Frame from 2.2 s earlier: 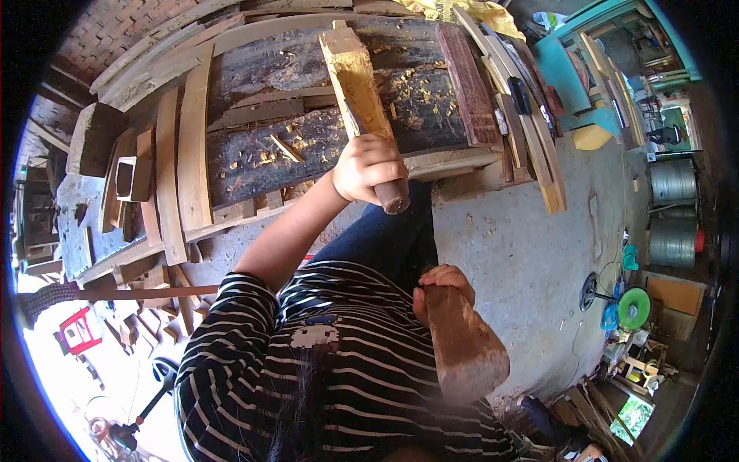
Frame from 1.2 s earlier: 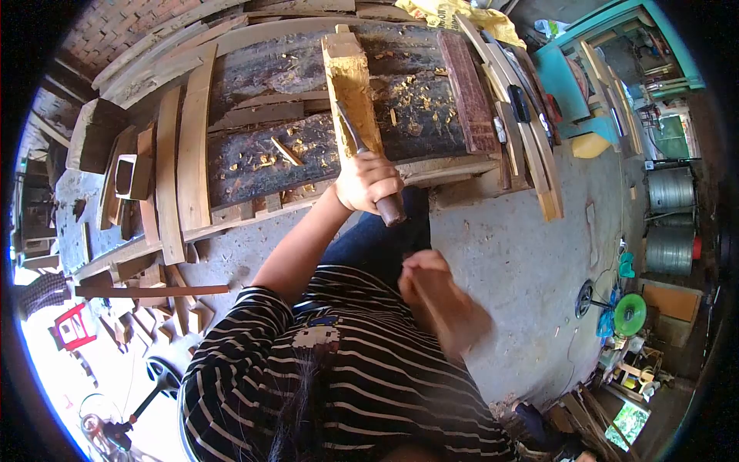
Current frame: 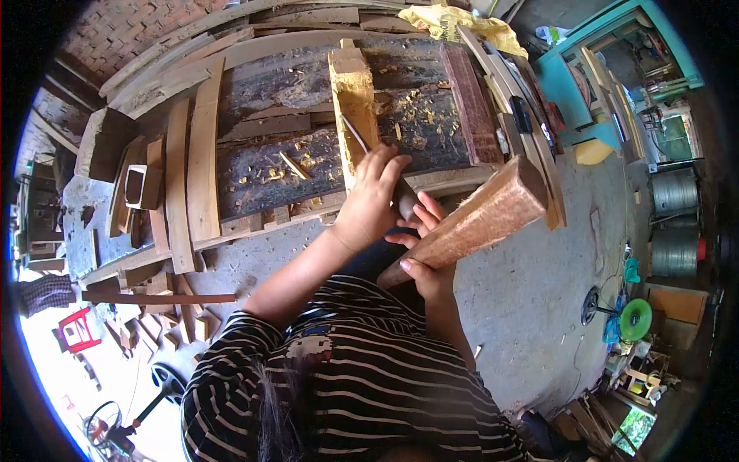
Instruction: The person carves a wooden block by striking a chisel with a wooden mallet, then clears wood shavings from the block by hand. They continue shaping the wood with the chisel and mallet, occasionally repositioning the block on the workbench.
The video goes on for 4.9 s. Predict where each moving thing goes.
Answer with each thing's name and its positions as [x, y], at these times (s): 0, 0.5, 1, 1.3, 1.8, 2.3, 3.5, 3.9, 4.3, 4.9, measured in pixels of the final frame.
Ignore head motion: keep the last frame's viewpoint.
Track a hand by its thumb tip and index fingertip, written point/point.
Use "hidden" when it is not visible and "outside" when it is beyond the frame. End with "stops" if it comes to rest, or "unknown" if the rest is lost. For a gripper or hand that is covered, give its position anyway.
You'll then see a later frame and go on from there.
wood-handled chisel: [383, 173] [392, 164] [402, 155] [391, 169] [393, 180] [395, 172] [376, 164] [377, 164] [378, 162] [375, 203]
wooden mallet: [471, 225] [478, 187] [483, 161] [472, 168] [453, 204] [450, 212] [408, 233] [395, 241] [399, 246] [419, 248]
left hand: [398, 198]/[406, 158] [482, 340]/[514, 321] [499, 324]/[499, 309] [433, 301]/[445, 291] [373, 151]/[365, 121] [412, 217]/[434, 197] [404, 210]/[408, 192] [402, 210]/[407, 200] [402, 214]/[404, 201] [374, 224]/[381, 208]
right hand: [405, 262]/[425, 202] [427, 229]/[430, 200] [444, 201]/[449, 181] [424, 225]/[431, 201] [409, 249]/[417, 231] [412, 257]/[420, 238] [404, 261]/[407, 260] [395, 261]/[406, 254] [402, 269]/[408, 261] [410, 277]/[421, 268]

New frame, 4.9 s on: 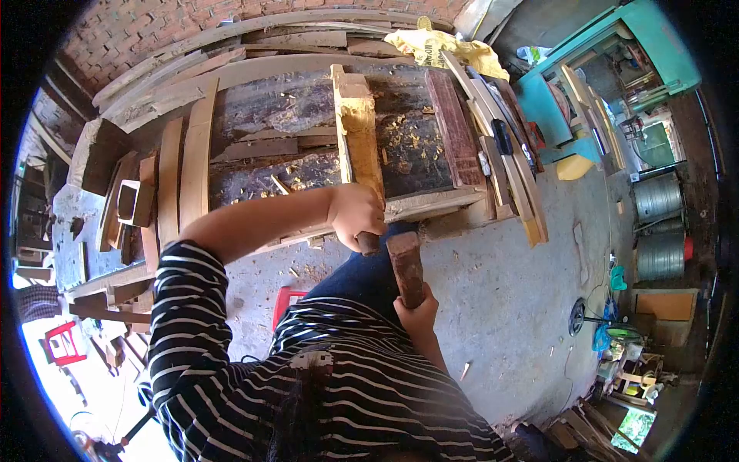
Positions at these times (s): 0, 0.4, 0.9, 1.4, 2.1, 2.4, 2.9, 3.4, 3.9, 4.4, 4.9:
wood-handled chisel: [364, 225] [361, 225] [361, 198] [370, 190] [342, 182] [291, 140] [294, 166] [351, 191] [354, 192] [350, 189] [339, 186]
wooden mallet: [406, 268] [406, 254] [418, 283] [412, 267] [393, 244] [374, 254] [374, 255] [376, 261] [385, 261] [367, 271] [357, 254]
left hand: [364, 246]/[370, 230] [358, 245]/[366, 229] [386, 234]/[388, 221] [394, 225]/[396, 211] [361, 185]/[355, 171] [246, 128]/[254, 133] [307, 166]/[300, 164] [377, 217]/[374, 206] [376, 223]/[377, 209] [365, 231]/[368, 213] [352, 231]/[357, 214]
right hand: [399, 296]/[409, 287] [396, 292]/[407, 283] [394, 301]/[409, 287] [390, 283]/[403, 277] [390, 287]/[401, 272] [378, 293]/[389, 279] [378, 294]/[388, 281] [377, 295]/[389, 283] [383, 296]/[395, 282] [374, 279]/[387, 272] [369, 277]/[379, 271]

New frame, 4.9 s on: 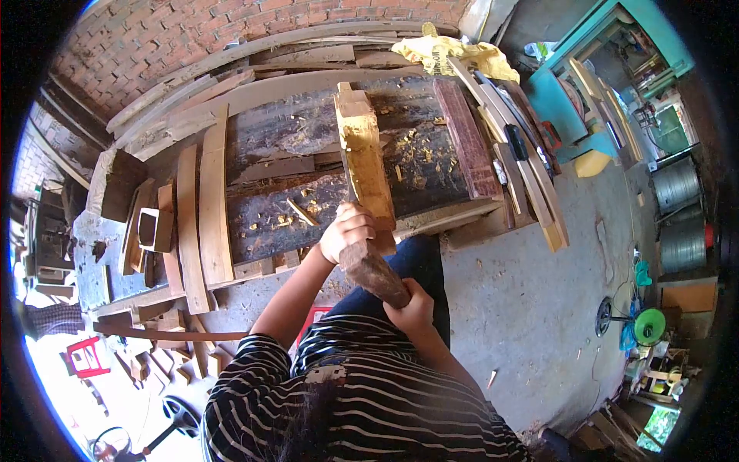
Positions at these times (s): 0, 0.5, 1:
wooden mallet: [374, 274] [395, 341] [371, 276]

